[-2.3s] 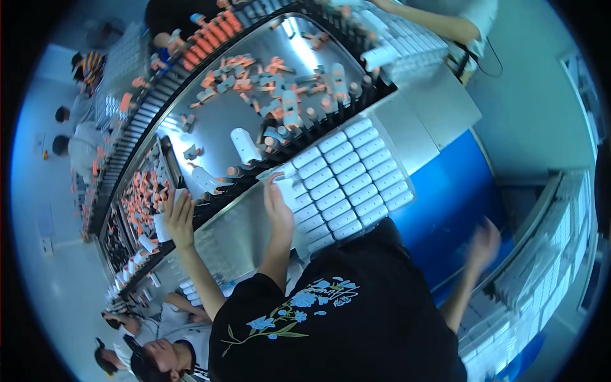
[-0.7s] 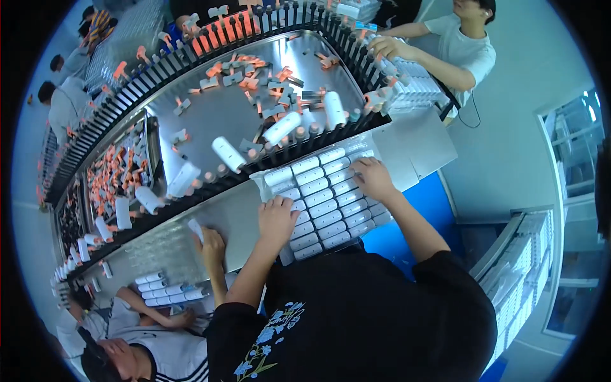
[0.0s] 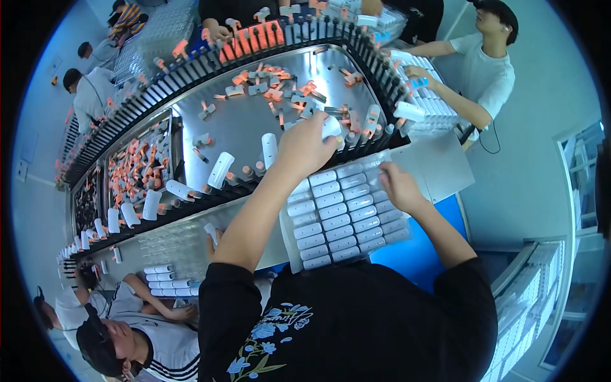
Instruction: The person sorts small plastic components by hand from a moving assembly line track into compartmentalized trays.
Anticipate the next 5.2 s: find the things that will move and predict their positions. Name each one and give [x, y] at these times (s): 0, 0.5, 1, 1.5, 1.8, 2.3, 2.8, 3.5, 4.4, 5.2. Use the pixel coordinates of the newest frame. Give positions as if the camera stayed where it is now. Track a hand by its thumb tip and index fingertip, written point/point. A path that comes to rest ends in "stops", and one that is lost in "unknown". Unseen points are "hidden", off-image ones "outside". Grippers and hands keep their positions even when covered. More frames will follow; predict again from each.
white plastic shell: [330, 128] [278, 153] [266, 155] hidden hidden hidden hidden hidden hidden hidden
white plastic shell: [302, 208] [302, 208] [305, 201] [291, 163] [284, 146] [223, 177] [223, 177] hidden hidden hidden
white plastic shell: [381, 173] [309, 142] [321, 139] hidden hidden hidden hidden hidden hidden hidden
white plastic shell: hidden hidden [378, 174] [374, 179] [379, 165] [321, 128] [253, 147] hidden hidden hidden
left hand: [330, 141]/[322, 124] [290, 176]/[287, 159] [313, 211]/[308, 199] [294, 164]/[289, 152] [289, 149]/[278, 138] [271, 204]/[264, 189] [290, 176]/[265, 157] [311, 228]/[308, 216] [303, 156]/[296, 139] [305, 242]/[301, 230]
right hand: [382, 178]/[382, 165] [307, 144]/[306, 131] [361, 198]/[359, 189] [378, 182]/[375, 170] [385, 171]/[385, 154] [327, 134]/[322, 116] [260, 152]/[254, 132] [307, 219]/[299, 205] [368, 136]/[361, 116] [324, 214]/[320, 197]

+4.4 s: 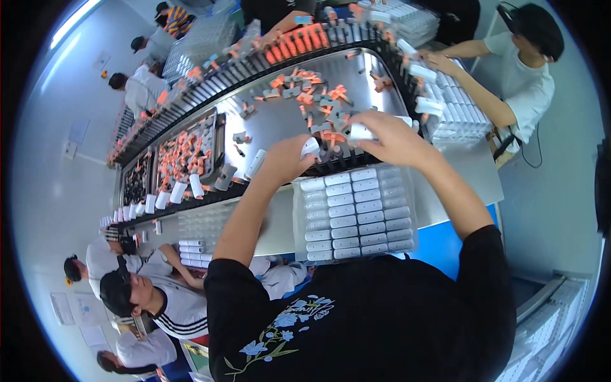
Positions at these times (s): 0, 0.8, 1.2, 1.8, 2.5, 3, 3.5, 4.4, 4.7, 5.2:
white plastic shell: hidden hidden [320, 229] [390, 120] [332, 128] hidden hidden hidden hidden hidden
white plastic shell: hidden hidden hidden hidden [315, 184] [315, 184] [314, 181] [378, 173] [405, 122] [377, 124]
white plastic shell: hidden hidden [392, 209] [421, 208] [434, 180] [441, 85] hidden hidden hidden hidden
white plastic shell: hidden hidden hidden hidden hidden hidden [398, 219] [402, 232] [412, 233] [430, 230]
left hand: [310, 158]/[307, 142] [317, 237]/[315, 225] [316, 233]/[314, 221] [397, 117]/[382, 105] [340, 135]/[329, 123] [325, 207]/[323, 197] [313, 188]/[310, 179] [377, 180]/[381, 164] [403, 132]/[413, 114] [380, 133]/[383, 114]
right hand: [362, 142]/[356, 123] [331, 212]/[328, 196] [390, 214]/[389, 207] [418, 213]/[423, 201] [433, 181]/[435, 164] [434, 84]/[443, 77] [406, 135]/[419, 121] [399, 234]/[397, 221] [408, 239]/[409, 222] [426, 235]/[430, 216]

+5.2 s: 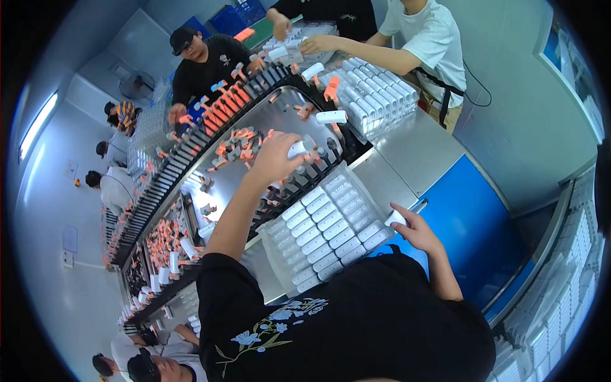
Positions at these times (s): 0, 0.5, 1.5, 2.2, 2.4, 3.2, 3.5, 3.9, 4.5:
white plastic shell: [297, 150] [268, 171] hidden hidden hidden hidden hidden hidden hidden
white plastic shell: hidden [301, 275] [301, 275] [278, 263] [269, 215] [292, 158] [262, 178] hidden hidden
white plastic shell: [395, 220] [359, 134] hidden hidden hidden hidden hidden hidden hidden
white plastic shell: [370, 230] [370, 230] [372, 233] [369, 208] [356, 223] [396, 195] [355, 93] hidden hidden
left hand: [303, 156]/[300, 139] [275, 172]/[267, 169] [304, 250]/[301, 244] [275, 261]/[284, 249] [275, 223]/[282, 203] [298, 170]/[292, 163] [270, 179]/[257, 169] [304, 285]/[300, 280] [320, 288]/[315, 276]
right hand: [392, 226]/[392, 208] [351, 128]/[356, 125] [382, 240]/[373, 232] [371, 203]/[366, 198] [357, 221]/[353, 211] [397, 195]/[398, 186] [349, 100]/[359, 91] [329, 120]/[329, 101] [378, 246]/[371, 241]

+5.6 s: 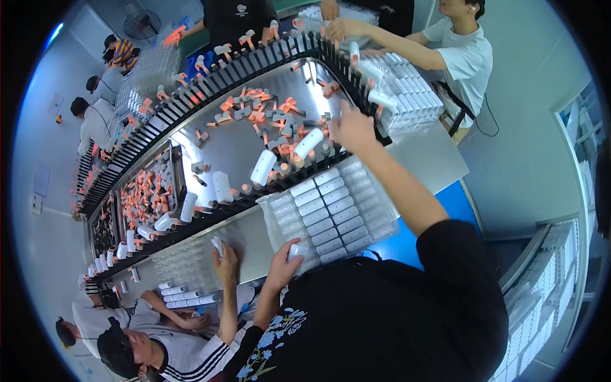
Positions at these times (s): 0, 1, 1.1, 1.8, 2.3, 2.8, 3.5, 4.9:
white plastic shell: [298, 252] [307, 242] [315, 240] [370, 95] [359, 114] [313, 129] hidden hidden
white plastic shell: [358, 245] [355, 246] [355, 245] [411, 229] [406, 134] [340, 126] hidden hidden
left hand: [304, 258]/[302, 242] [312, 249]/[305, 235] [318, 248]/[311, 234] [374, 94]/[365, 88] [369, 123]/[350, 117] [324, 138]/[313, 126] [329, 247]/[329, 239] [212, 192]/[202, 184]
right hand: [337, 121]/[345, 108] [361, 252]/[353, 241] [358, 252]/[352, 241] [411, 224]/[412, 215] [403, 149]/[403, 128] [339, 128]/[340, 113] [265, 166]/[251, 144] [372, 122]/[371, 107]

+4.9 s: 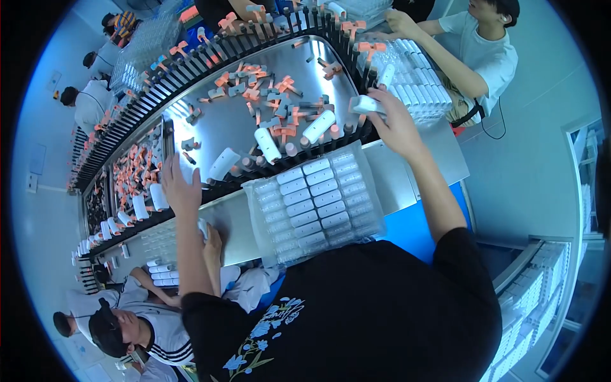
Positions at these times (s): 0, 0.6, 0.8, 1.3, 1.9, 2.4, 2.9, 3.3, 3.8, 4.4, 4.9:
white plastic shell: [290, 176] [292, 175] [291, 180] [314, 114] [266, 136] [255, 147] hidden hidden hidden hidden hidden
white plastic shell: hidden hidden hidden hidden hidden hidden [310, 225] [315, 164] [328, 116] hidden hidden
white plastic shell: [335, 220] [328, 222] [330, 219] [366, 155] [291, 134] [303, 128] hidden hidden hidden hidden hidden
white plastic shell: hidden hidden hidden hidden hidden hidden [325, 210] [363, 195] [366, 95] hidden hidden
left hand: [193, 177]/[184, 168] [291, 181]/[288, 170] [289, 186]/[284, 173] [316, 124]/[309, 111] [275, 140]/[263, 134] [298, 227]/[295, 221] [314, 242]/[316, 232] [316, 174]/[325, 148] [328, 127]/[326, 111] [308, 233]/[305, 225] [301, 229]/[300, 216]
right hand: [370, 114]/[372, 96] [336, 223]/[330, 212] [339, 225]/[334, 214] [366, 169]/[370, 147] [301, 132]/[296, 120] [292, 195]/[280, 175] [331, 215]/[327, 205] [361, 199]/[362, 183] [363, 99]/[377, 92] [325, 204]/[321, 194] [323, 201]/[321, 195]

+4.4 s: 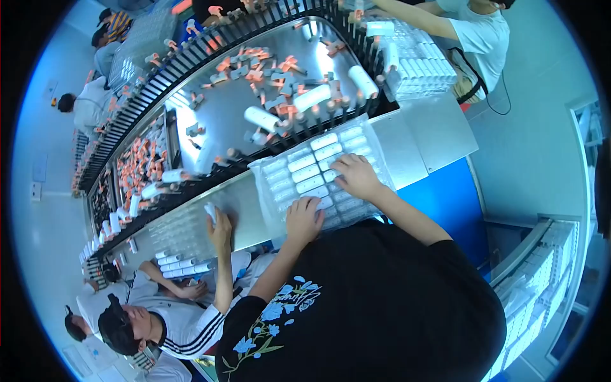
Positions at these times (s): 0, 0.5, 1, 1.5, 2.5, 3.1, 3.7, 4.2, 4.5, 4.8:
white plastic shell: [322, 203] [322, 201] [368, 82] [371, 95] [255, 124] [199, 157] hidden hidden hidden hidden
white plastic shell: hidden hidden hidden [316, 194] [316, 194] [316, 194] [321, 191] [316, 144] [334, 110] [287, 125]
white plastic shell: [333, 175] [335, 173] [382, 166] [422, 146] [336, 101] [270, 119] hidden hidden hidden hidden
white plastic shell: hidden hidden hidden hidden [330, 160] [331, 162] [331, 163] [391, 151] [396, 122] [361, 90]
left hand: [322, 210]/[320, 201] [316, 205]/[314, 192] [356, 97]/[362, 79] [350, 102]/[369, 89] [258, 135]/[253, 123] [208, 163]/[201, 157] [321, 201]/[318, 189] [317, 152]/[320, 133] [334, 122]/[332, 98] [289, 130]/[284, 109]
right hand: [339, 179]/[335, 169] [337, 176]/[335, 171] [377, 173]/[375, 162] [414, 147]/[415, 137] [346, 108]/[331, 94] [288, 133]/[278, 103] [336, 171]/[329, 160] [386, 155]/[392, 141] [392, 127]/[399, 115] [357, 86]/[369, 80]

